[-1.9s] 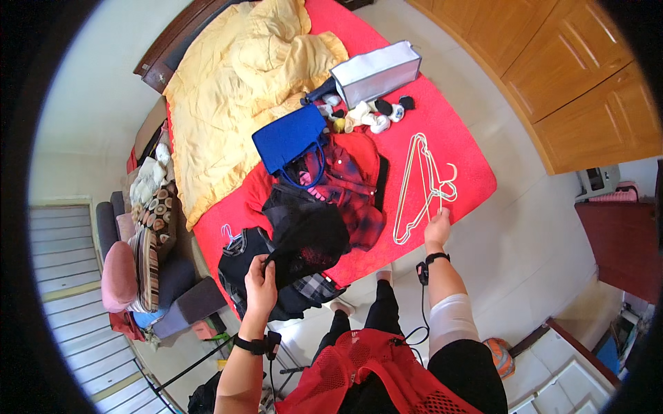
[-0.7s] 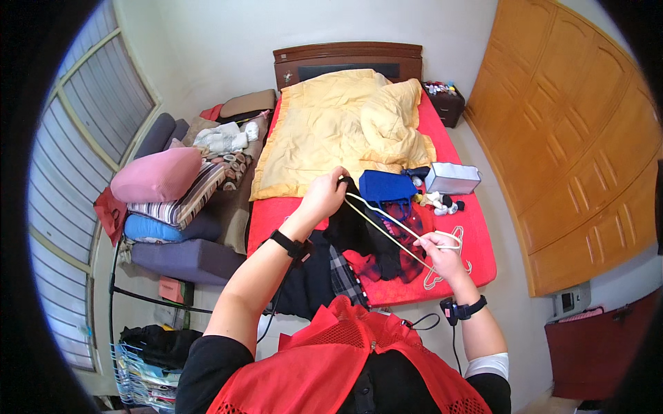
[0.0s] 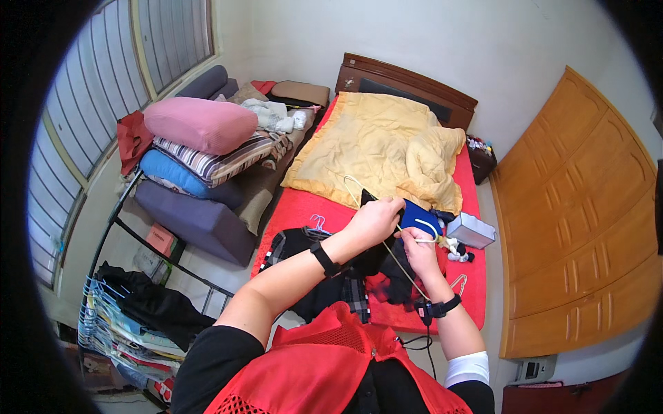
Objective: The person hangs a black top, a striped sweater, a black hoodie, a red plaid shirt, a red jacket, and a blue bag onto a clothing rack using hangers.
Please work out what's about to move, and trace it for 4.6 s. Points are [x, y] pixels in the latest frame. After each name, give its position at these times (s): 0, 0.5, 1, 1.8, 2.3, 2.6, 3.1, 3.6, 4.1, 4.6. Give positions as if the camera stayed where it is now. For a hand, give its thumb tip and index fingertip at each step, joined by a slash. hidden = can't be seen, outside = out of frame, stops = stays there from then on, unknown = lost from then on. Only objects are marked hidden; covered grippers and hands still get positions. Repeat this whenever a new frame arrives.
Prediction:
black top with lettering: [365, 256] [326, 252] [313, 230] [317, 222] [330, 223] [335, 227] [335, 233] [340, 238] [342, 251] [365, 271]
pale yellow hanger: [404, 233] [369, 222] [351, 201] [323, 177] [313, 171] [322, 176] [332, 180] [341, 186] [357, 196] [391, 215]
left hand: [396, 214]/[398, 207] [363, 224]/[366, 216] [338, 192]/[342, 185] [299, 167]/[301, 160] [291, 165]/[291, 159] [301, 171]/[301, 165] [314, 176]/[313, 170] [319, 182]/[319, 175] [316, 192]/[316, 184] [305, 205]/[303, 201]
right hand: [403, 233]/[397, 238] [375, 225]/[374, 229] [350, 256]/[349, 241] [376, 250]/[380, 245] [404, 241]/[410, 237] [408, 232]/[412, 228] [393, 225]/[393, 214] [402, 225]/[412, 223] [401, 223]/[414, 226] [435, 242]/[446, 246]

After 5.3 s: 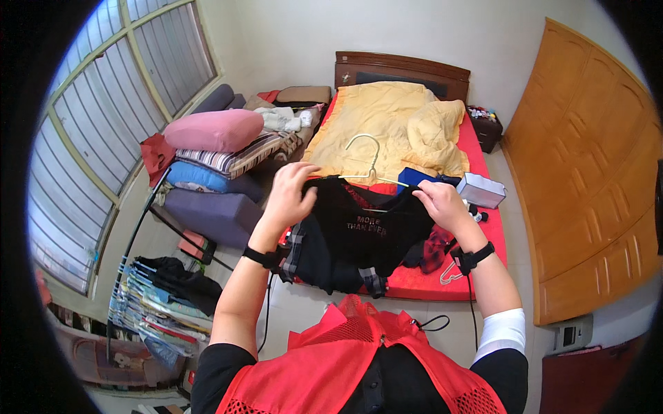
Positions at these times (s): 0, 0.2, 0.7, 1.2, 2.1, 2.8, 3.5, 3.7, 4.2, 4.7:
black top with lettering: [365, 228] [362, 239] [324, 252] [256, 281] [275, 244] [314, 213] [311, 213] [308, 211] [289, 215] [242, 256]
pale yellow hanger: [371, 179] [361, 191] [326, 225] [272, 281] [276, 235] [303, 227] [305, 225] [303, 223] [282, 228] [248, 244]
black sweater with plaid sleeves on a hanger: [329, 267] [329, 267] [329, 267] [329, 267] [329, 267] [329, 267] [331, 245] [332, 241] [329, 240] [295, 246]
left hand: [314, 186]/[316, 170] [320, 200]/[322, 191] [292, 231]/[294, 223] [254, 283]/[257, 278] [290, 246]/[289, 242] [311, 236]/[311, 240] [314, 236]/[315, 239] [313, 233]/[314, 237] [294, 236]/[295, 239] [258, 244]/[260, 250]
right hand: [415, 193]/[427, 195] [407, 203]/[417, 202] [373, 236]/[381, 231] [311, 289]/[324, 289] [302, 248]/[309, 253] [343, 227]/[345, 226] [348, 213]/[347, 212] [344, 212]/[345, 212] [329, 224]/[330, 222] [292, 238]/[291, 234]

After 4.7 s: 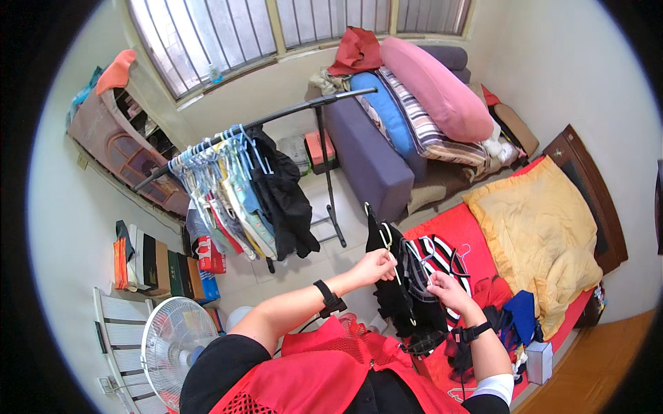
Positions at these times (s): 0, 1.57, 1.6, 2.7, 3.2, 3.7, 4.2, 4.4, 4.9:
black top with lettering: [385, 290] [297, 203] [297, 203] [288, 209] [296, 190] stops
pale yellow hanger: [391, 257] [286, 149] [285, 149] [270, 155] [274, 151] stops
black sweater with plaid sleeves on a hanger: [423, 300] [326, 190] [325, 189] [303, 205] [311, 220] stops
left hand: [396, 261]/[392, 264] [289, 151]/[289, 148] [289, 151]/[288, 148] [273, 167]/[268, 158] [290, 198]/[289, 192] [359, 227]/[359, 221] [418, 265]/[415, 261] [429, 273]/[427, 270] [434, 274]/[432, 270]
right hand: [427, 288]/[430, 284] [308, 152]/[314, 150] [306, 153]/[312, 150] [281, 176]/[284, 162] [317, 194]/[320, 184] [426, 252]/[429, 248] [459, 300]/[458, 299] [459, 304]/[459, 302] [462, 293]/[464, 290]

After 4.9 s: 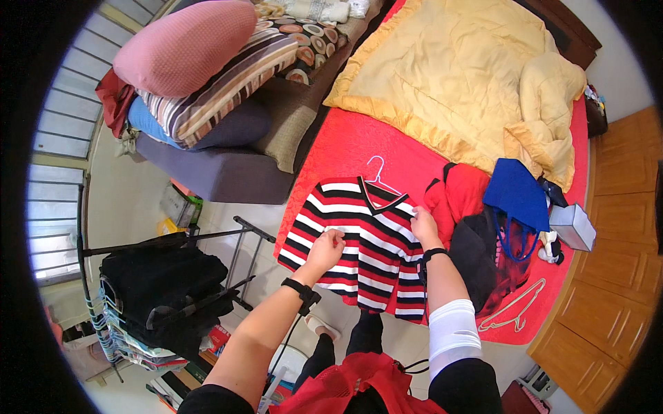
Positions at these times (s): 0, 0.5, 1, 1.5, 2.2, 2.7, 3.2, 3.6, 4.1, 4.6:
red, black and white striped sweater on a hanger: [363, 243] [356, 248] [363, 253] [342, 281] [255, 321] [194, 296] [167, 283] [167, 276] [167, 279] [166, 291]
left hand: [343, 242]/[340, 236] [352, 240]/[347, 229] [350, 242]/[345, 232] [319, 274]/[322, 262] [214, 333]/[216, 317] [145, 300]/[148, 281] [113, 277]/[117, 267] [119, 274]/[118, 265] [125, 283]/[121, 275] [99, 286]/[83, 275]
right hand: [413, 218]/[414, 210] [406, 198]/[405, 193] [400, 212]/[399, 209] [354, 289]/[354, 281] [249, 352]/[240, 347] [170, 321]/[160, 314] [132, 297]/[126, 288] [132, 294]/[126, 282] [140, 295]/[134, 283] [131, 308]/[125, 299]

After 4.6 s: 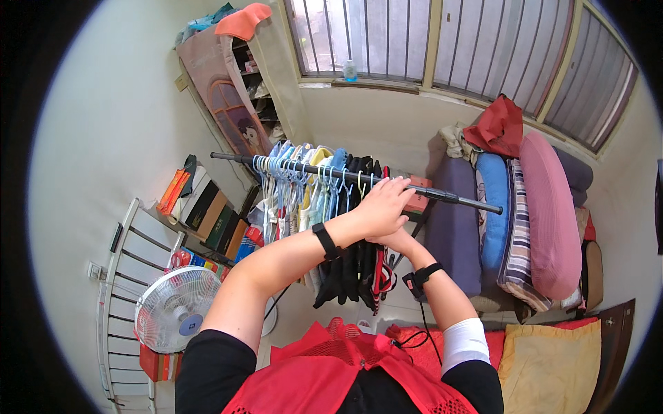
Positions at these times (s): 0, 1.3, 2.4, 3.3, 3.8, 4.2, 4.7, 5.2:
red, black and white striped sweater on a hanger: [382, 269] [330, 254] [350, 250] stops
left hand: [404, 216]/[412, 190] [370, 222]/[390, 183] [371, 232]/[384, 203] outside outside outside outside outside
right hand: [366, 239]/[366, 219] [306, 212]/[319, 187] [373, 312]/[388, 295] outside outside outside outside outside

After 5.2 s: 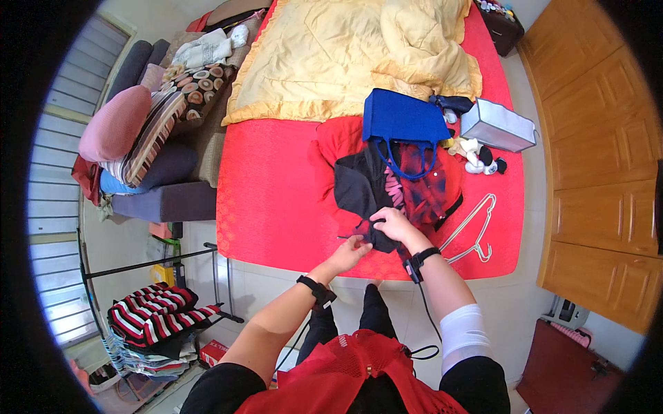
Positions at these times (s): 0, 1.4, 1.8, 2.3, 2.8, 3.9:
black hoodie with pink print: [365, 195] [297, 266] [257, 271] [205, 253] [289, 252] [361, 228]
left hand: [369, 244]/[363, 238] [234, 240]/[248, 219] [187, 253]/[194, 230] [158, 208]/[160, 177] [229, 181]/[237, 173] [311, 221]/[314, 211]
right hand: [374, 225]/[372, 219] [340, 218]/[301, 194] [294, 232]/[281, 222] [253, 256]/[262, 248] [356, 292]/[366, 289] [445, 259]/[444, 263]

